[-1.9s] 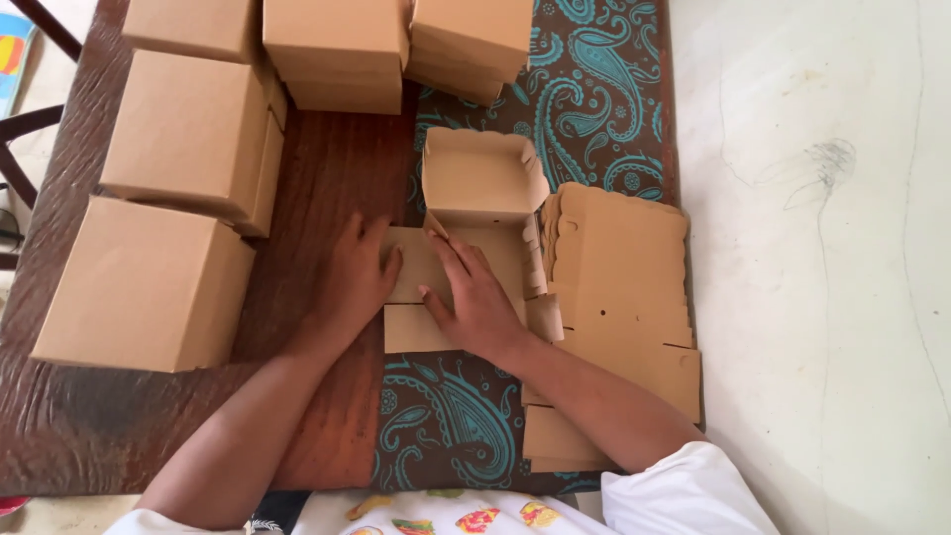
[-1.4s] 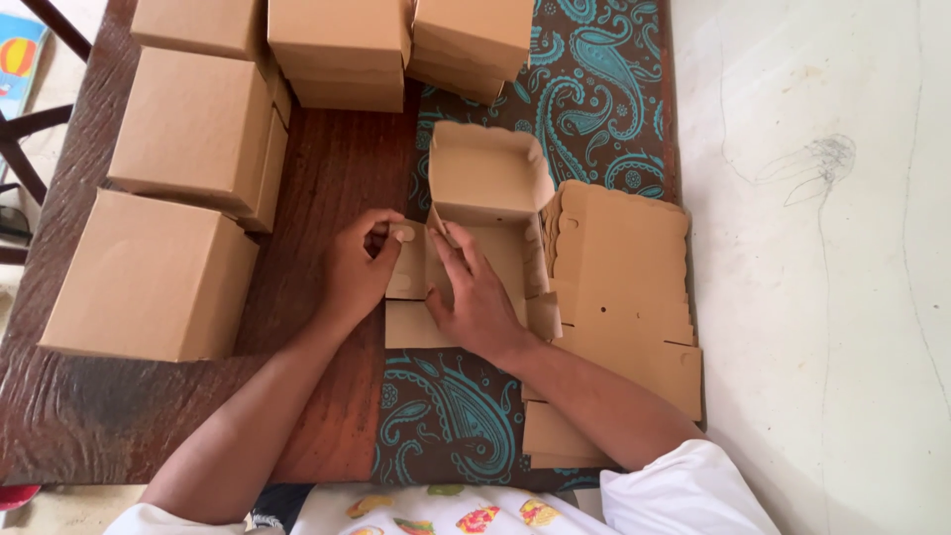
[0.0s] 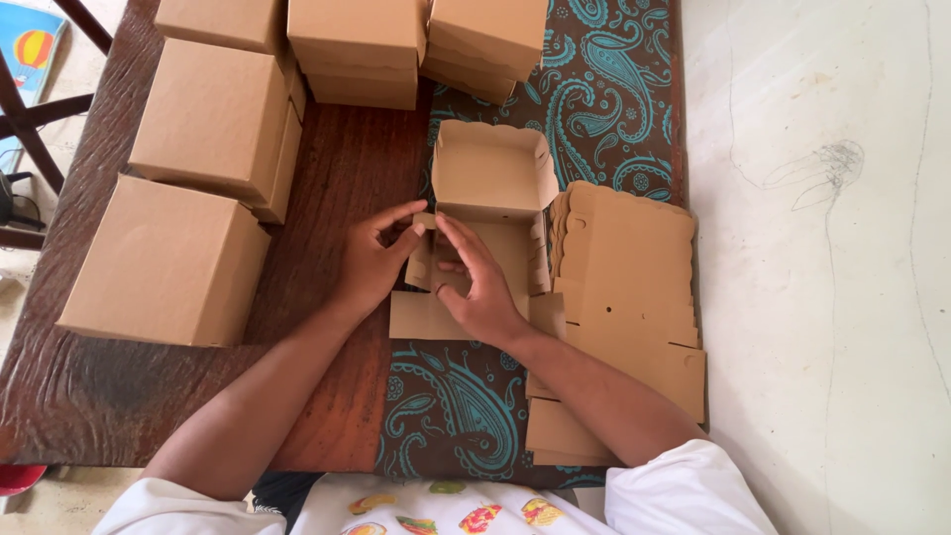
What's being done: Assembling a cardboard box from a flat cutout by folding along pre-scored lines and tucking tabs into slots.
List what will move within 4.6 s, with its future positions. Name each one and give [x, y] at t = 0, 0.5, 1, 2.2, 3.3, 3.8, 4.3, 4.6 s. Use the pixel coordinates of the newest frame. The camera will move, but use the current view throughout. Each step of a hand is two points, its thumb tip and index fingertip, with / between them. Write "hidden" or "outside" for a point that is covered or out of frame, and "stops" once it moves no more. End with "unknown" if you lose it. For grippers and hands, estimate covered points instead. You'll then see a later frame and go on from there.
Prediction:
brown cardboard clamshell box: [484, 226] [485, 225] [483, 225] [486, 224] [486, 225] [488, 200] stops
left hand: [420, 224]/[423, 196] [409, 220]/[410, 209] [406, 222]/[407, 211] [423, 220]/[428, 208] [419, 241]/[430, 216] [433, 207]/[444, 194] [538, 326]/[539, 301] [531, 315]/[533, 299]
right hand: [442, 286]/[441, 215] [440, 285]/[439, 217] [435, 291]/[432, 221] [430, 288]/[433, 219] [438, 307]/[436, 256] [566, 233]/[560, 209] [525, 264]/[532, 224] [530, 254]/[536, 225]

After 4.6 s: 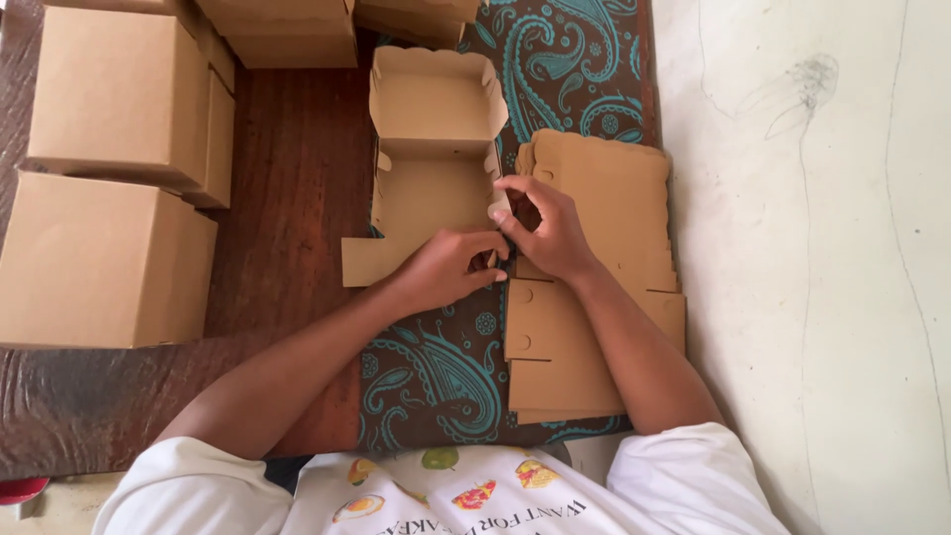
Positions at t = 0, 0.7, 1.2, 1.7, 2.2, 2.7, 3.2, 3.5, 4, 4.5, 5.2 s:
left hand: [501, 276]/[501, 260] [504, 251]/[498, 236] [493, 235]/[494, 222] [491, 231]/[493, 207] [482, 227]/[489, 202] [484, 229]/[491, 204] [489, 229]/[499, 205] [488, 229]/[495, 209] [490, 226]/[497, 212] [492, 233]/[498, 223] [485, 237]/[506, 205]
right hand: [492, 214]/[495, 182] [501, 208]/[493, 197] [507, 223]/[496, 195] [504, 212]/[494, 192] [498, 212]/[490, 199] [498, 218]/[491, 200] [497, 218]/[495, 195] [510, 206]/[506, 197] [516, 209]/[522, 195] [512, 224]/[511, 222] [494, 223]/[500, 221]

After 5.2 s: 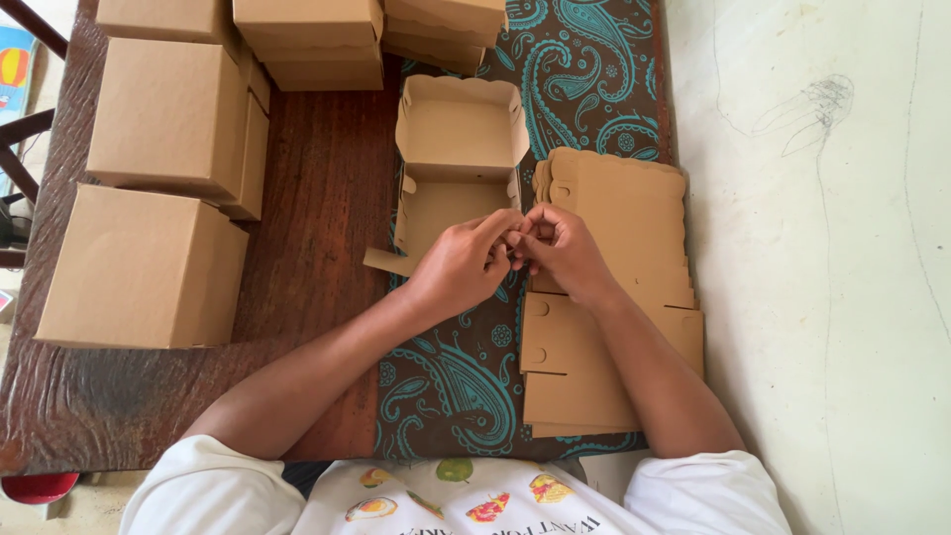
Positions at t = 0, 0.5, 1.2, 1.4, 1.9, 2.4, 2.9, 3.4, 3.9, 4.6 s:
brown cardboard clamshell box: [459, 172] [460, 180] [465, 191] [455, 192] [467, 175] [458, 164] [451, 166] [460, 164] stops
left hand: [502, 249]/[523, 218] [409, 235]/[383, 242] [412, 253]/[403, 263] [414, 273]/[398, 278] [418, 248]/[418, 256] [419, 236]/[422, 238] [425, 247]/[424, 245] [414, 238]/[419, 233] [424, 241]/[424, 241] [427, 242]/[425, 241]
right hand: [512, 236]/[517, 234] [527, 234]/[522, 229] [409, 295]/[440, 300] [410, 297]/[441, 303] [447, 254]/[449, 262] [439, 253]/[437, 241] [433, 255]/[434, 236] [431, 255]/[432, 234] [429, 258]/[434, 235] [442, 265]/[437, 254]

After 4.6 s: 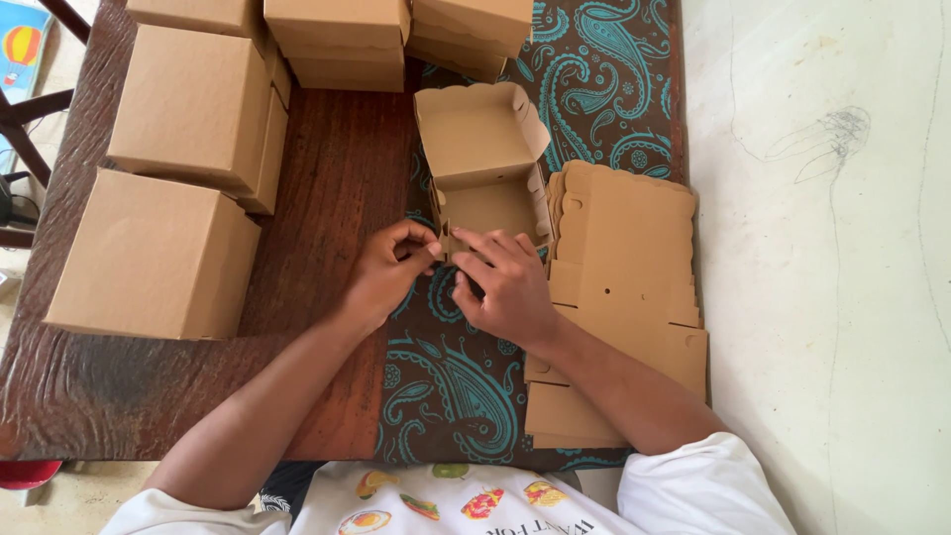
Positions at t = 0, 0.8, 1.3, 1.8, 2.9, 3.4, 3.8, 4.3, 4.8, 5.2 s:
brown cardboard clamshell box: [481, 172] [481, 181] [475, 181] [481, 166] [489, 175] [478, 183] [483, 188] [475, 196] [470, 191] [472, 187]
left hand: [440, 246]/[438, 246] [431, 246]/[421, 251] [433, 235]/[409, 253] [429, 139]/[418, 142] [423, 167]/[446, 145] [419, 168]/[436, 144] [430, 174]/[440, 151] [445, 182]/[450, 157] [448, 190]/[444, 163] [455, 196]/[447, 162]
right hand: [456, 271]/[452, 259] [444, 275]/[444, 260] [555, 159]/[544, 156] [556, 158]/[544, 153] [553, 174]/[539, 155] [549, 188]/[529, 169] [534, 211]/[525, 179] [515, 229]/[513, 182] [515, 227]/[513, 181] [516, 219]/[510, 187]

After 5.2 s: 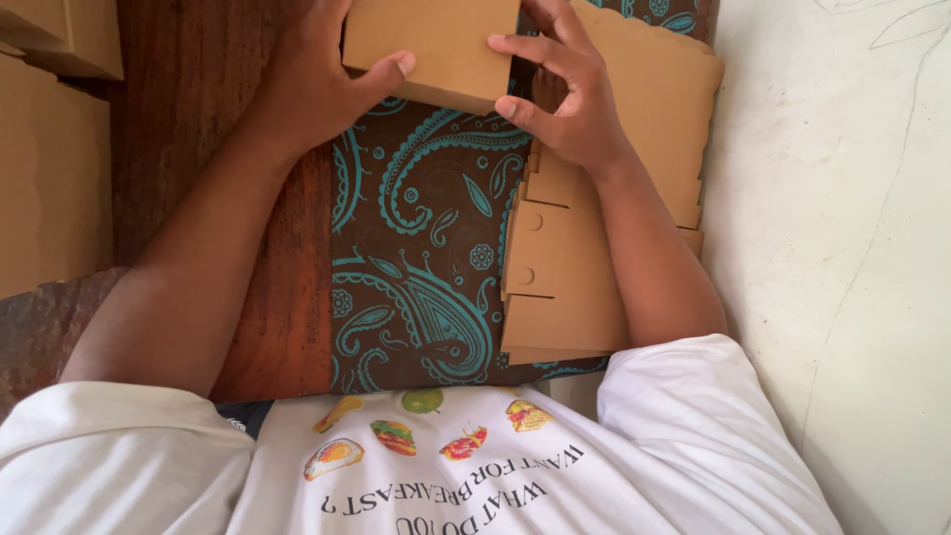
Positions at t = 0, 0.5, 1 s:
left hand: [405, 56]/outside [418, 90]/outside [390, 53]/outside
right hand: [497, 98]/[489, 44] [485, 102]/[504, 25] [463, 108]/[486, 3]

